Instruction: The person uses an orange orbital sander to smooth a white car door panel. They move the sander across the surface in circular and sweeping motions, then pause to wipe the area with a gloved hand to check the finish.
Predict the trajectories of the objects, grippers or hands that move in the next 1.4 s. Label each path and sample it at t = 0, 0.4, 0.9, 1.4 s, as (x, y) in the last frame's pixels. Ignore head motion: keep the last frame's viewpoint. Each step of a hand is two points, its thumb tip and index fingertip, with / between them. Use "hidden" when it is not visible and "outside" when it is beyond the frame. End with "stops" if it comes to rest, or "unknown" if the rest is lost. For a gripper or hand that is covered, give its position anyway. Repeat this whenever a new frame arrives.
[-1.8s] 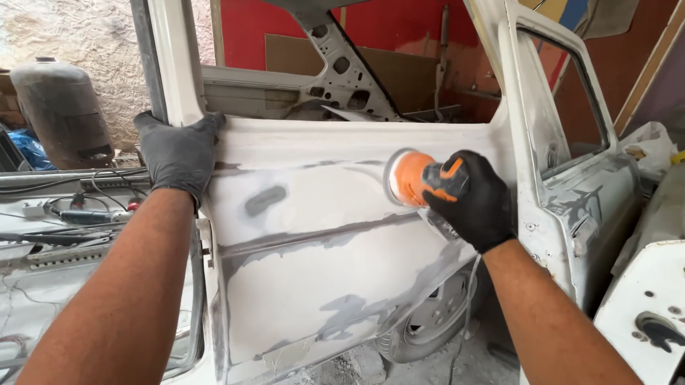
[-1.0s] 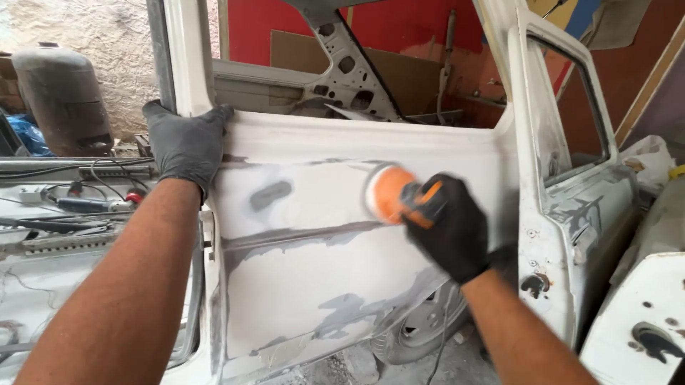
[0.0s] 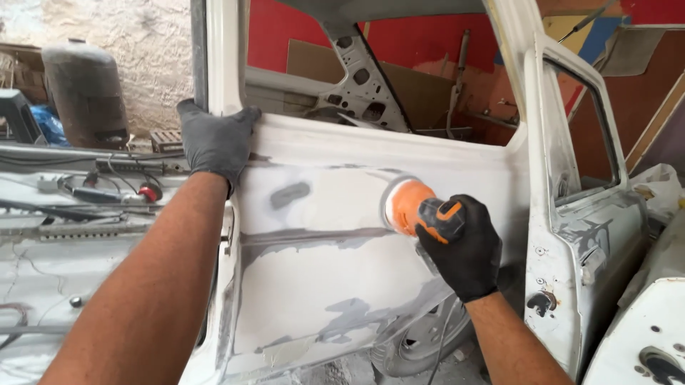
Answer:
orange orbital sander: (421, 211) (436, 197) (367, 203) (310, 211)
right hand: (419, 219)/(450, 201) (429, 190)/(456, 174) (383, 199)/(402, 193) (314, 228)/(331, 190)

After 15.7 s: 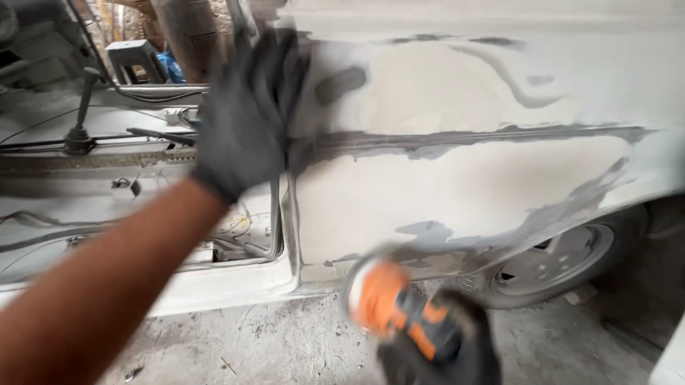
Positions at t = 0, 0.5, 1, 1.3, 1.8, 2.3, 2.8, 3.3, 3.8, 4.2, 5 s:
orange orbital sander: (394, 305) (440, 186) (412, 186) (444, 166) (422, 182) (419, 169) (420, 172) (461, 158) (378, 189) (403, 183) (405, 174)
right hand: (399, 325)/(435, 300) (439, 203)/(472, 191) (424, 214)/(473, 162) (436, 206)/(497, 165) (427, 206)/(460, 166) (419, 203)/(440, 170) (423, 206)/(459, 154) (447, 183)/(472, 151) (397, 210)/(403, 179) (408, 209)/(430, 168) (409, 209)/(443, 156)

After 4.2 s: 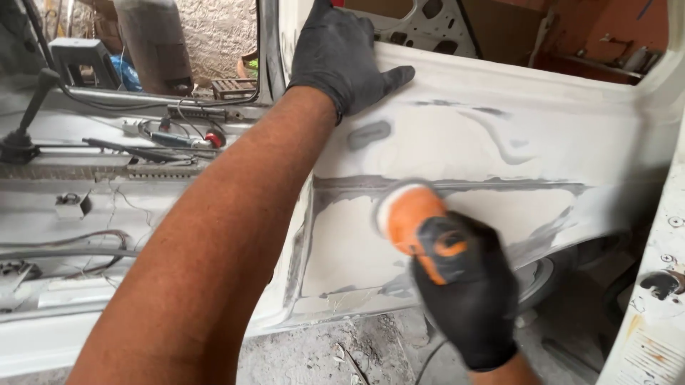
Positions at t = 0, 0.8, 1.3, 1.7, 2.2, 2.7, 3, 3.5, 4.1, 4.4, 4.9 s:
orange orbital sander: (421, 228) (421, 220) (464, 231) (467, 213) (439, 210) (389, 235) (407, 233) (411, 224) (395, 226) (416, 210) (345, 235)
right hand: (423, 251)/(447, 217) (423, 251)/(457, 207) (456, 246)/(501, 215) (460, 229)/(509, 195) (435, 232)/(458, 203) (406, 262)/(407, 233) (414, 261)/(423, 230) (421, 250)/(436, 218) (405, 256)/(413, 222) (411, 232)/(431, 203) (361, 265)/(353, 230)

